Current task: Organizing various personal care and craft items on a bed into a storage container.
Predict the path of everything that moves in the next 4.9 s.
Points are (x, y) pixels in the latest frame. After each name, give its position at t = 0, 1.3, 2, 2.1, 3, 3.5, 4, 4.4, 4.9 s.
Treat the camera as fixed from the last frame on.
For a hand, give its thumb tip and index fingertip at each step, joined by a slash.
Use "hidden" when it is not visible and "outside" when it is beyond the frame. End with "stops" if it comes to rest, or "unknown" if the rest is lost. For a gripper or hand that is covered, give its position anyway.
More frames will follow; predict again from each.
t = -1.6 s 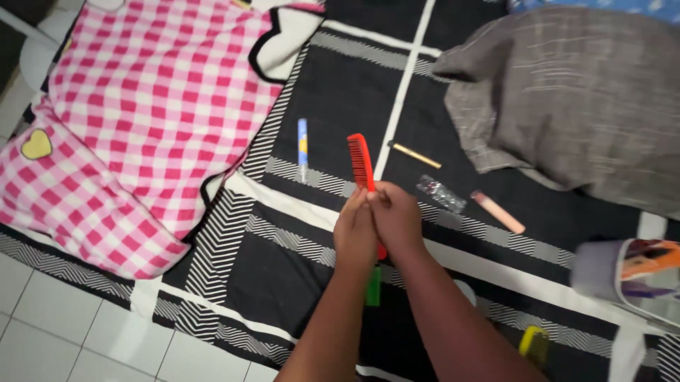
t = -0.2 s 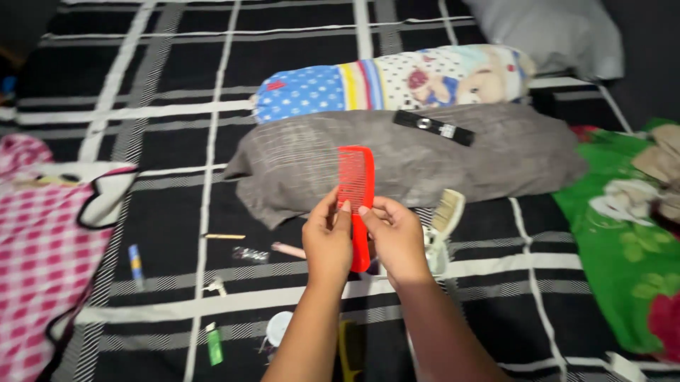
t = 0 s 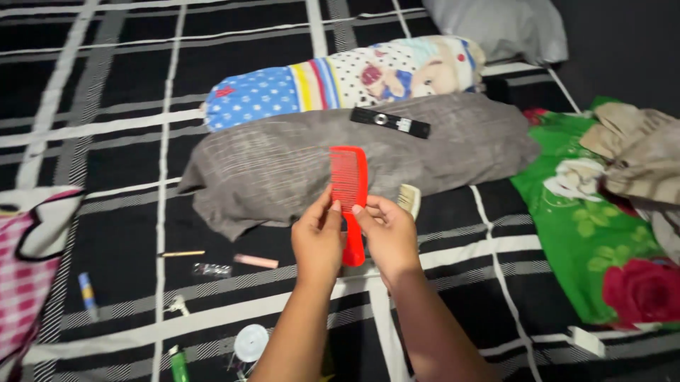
red comb: (351, 203) (412, 208) (414, 191) (416, 186) (401, 195) stops
blue pen with clear cap: (88, 296) (88, 296) (88, 296) (88, 296) (88, 296) (88, 296) (144, 234) (145, 256) (149, 241)
left hand: (337, 204)/(334, 187) (442, 213)/(419, 206) (435, 194)/(418, 185) (421, 189)/(408, 184) (204, 246)/(206, 231) (126, 270)/(133, 260) (139, 253)/(146, 250) (147, 253)/(143, 254) (140, 250)/(144, 255)
right hand: (356, 208)/(354, 199) (426, 213)/(419, 207) (431, 192)/(432, 184) (423, 188)/(425, 181) (213, 234)/(213, 230) (138, 261)/(141, 258) (152, 253)/(159, 247) (160, 262)/(161, 257) (152, 224)/(153, 225)

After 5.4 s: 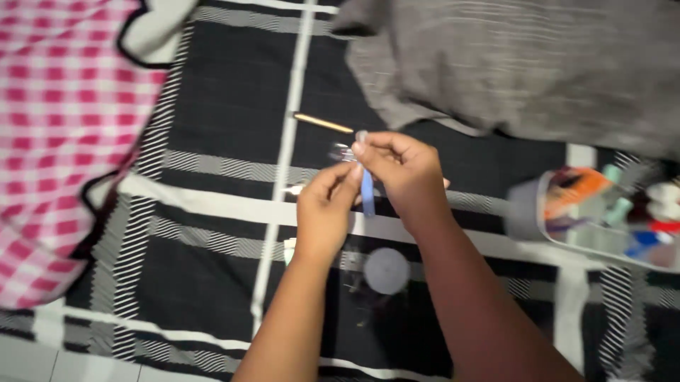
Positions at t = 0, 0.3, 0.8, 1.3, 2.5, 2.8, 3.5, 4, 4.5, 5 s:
blue pen with clear cap: (365, 178) (461, 197) (599, 224) outside (642, 230) (635, 227) stops
bunch of keys: (294, 190) (294, 190) (294, 190) (294, 190) (294, 190) (294, 190) (294, 190) (283, 184) (283, 183) (297, 180)
left hand: (357, 171)/(361, 166) (466, 184)/(464, 179) (629, 218)/(622, 208) outside outside (660, 228)/(668, 202) (380, 208)/(379, 185) (282, 194)/(283, 186) (287, 182)/(280, 185) (288, 181)/(294, 186)
right hand: (358, 148)/(358, 141) (479, 173)/(475, 156) (659, 212)/(652, 186) outside outside (665, 231)/(673, 208) (386, 210)/(386, 184) (305, 195)/(306, 175) (289, 185)/(287, 176) (300, 182)/(301, 180)

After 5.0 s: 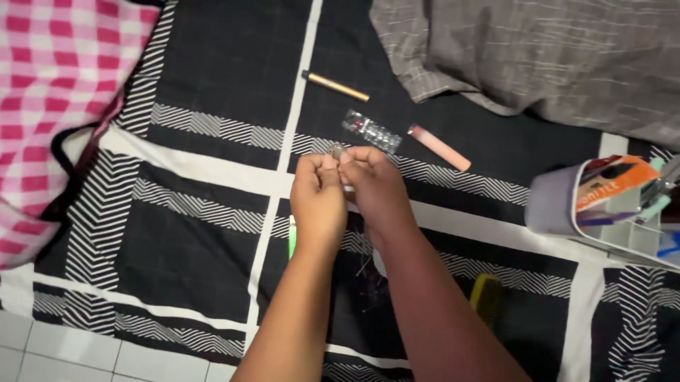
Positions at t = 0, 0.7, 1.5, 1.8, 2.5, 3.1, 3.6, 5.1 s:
bunch of keys: (339, 157) (428, 197) (504, 226) (546, 229) (642, 275) (675, 289) (664, 287) (675, 266)
left hand: (331, 158)/(336, 165) (428, 186)/(428, 184) (503, 236)/(501, 225) (546, 238)/(545, 233) (642, 297)/(651, 268) (675, 308)/outside (658, 301)/(664, 279) (644, 279)/(664, 247)
right hand: (343, 160)/(342, 157) (425, 217)/(423, 200) (507, 237)/(503, 219) (550, 246)/(542, 220) (658, 285)/(636, 258) outside/(667, 281) (677, 297)/(661, 279) outside

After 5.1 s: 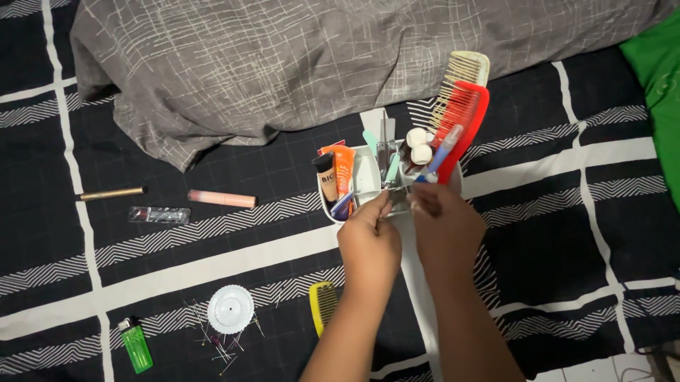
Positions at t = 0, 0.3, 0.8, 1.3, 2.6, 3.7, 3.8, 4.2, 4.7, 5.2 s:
slim gold makeup tube: (110, 193) (110, 193) (110, 193) (110, 193) (126, 203) (219, 224) (253, 213) (407, 194) (493, 193) (479, 179)
left hand: (380, 221)/(383, 189) (372, 221)/(369, 202) (238, 219)/(238, 197) (93, 263)/(95, 235) (127, 212)/(137, 200) (214, 234)/(219, 204) (245, 229)/(252, 199) (405, 212)/(404, 185) (483, 206)/(485, 177) (457, 203)/(479, 166)
right hand: (412, 202)/(418, 189) (387, 212)/(389, 202) (260, 218)/(259, 195) (117, 248)/(118, 224) (141, 207)/(142, 196) (236, 233)/(238, 211) (269, 228)/(271, 203) (418, 213)/(416, 190) (497, 206)/(494, 186) (483, 183)/(476, 169)

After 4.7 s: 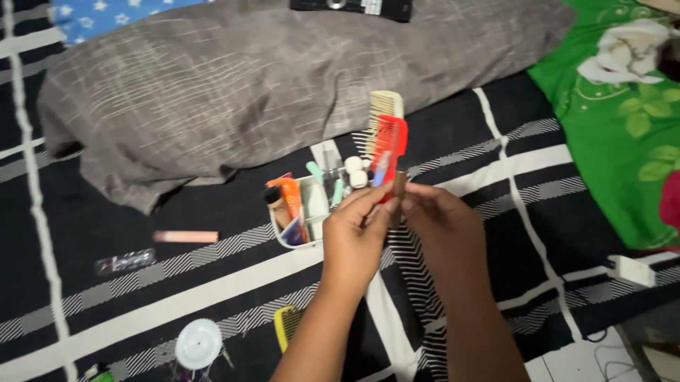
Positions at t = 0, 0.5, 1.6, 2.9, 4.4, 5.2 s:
clear faceted lipstick: (125, 261) (125, 261) (125, 261) (125, 261) (141, 233) (289, 201)
left hand: (392, 204)/(391, 180) (380, 206)/(394, 173) (373, 196)/(375, 172) (128, 267)/(130, 250) (99, 244)/(116, 223) (267, 233)/(250, 189)
right hand: (406, 203)/(404, 188) (402, 187)/(399, 177) (385, 192)/(382, 181) (133, 263)/(126, 253) (133, 261)/(130, 226) (284, 240)/(273, 187)

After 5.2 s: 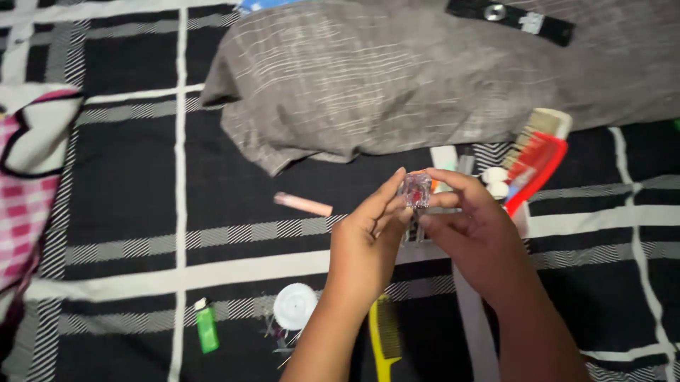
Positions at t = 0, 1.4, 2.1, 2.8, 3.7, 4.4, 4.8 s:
clear faceted lipstick: (415, 193) (441, 177) (445, 170) (456, 163) stops
pink lip gloss tube: (303, 204) (303, 204) (303, 204) (303, 204) (302, 189) (318, 200) (330, 202)
left hand: (409, 214)/(402, 171) (456, 176)/(457, 160) (448, 171)/(451, 152) (321, 204)/(316, 181) (302, 205)/(310, 185) (321, 204)/(314, 192) (329, 206)/(331, 190)
right hand: (424, 225)/(427, 174) (464, 175)/(464, 160) (480, 171)/(478, 151) (325, 193)/(316, 176) (322, 206)/(321, 193) (325, 184)/(325, 170) (340, 197)/(337, 170)

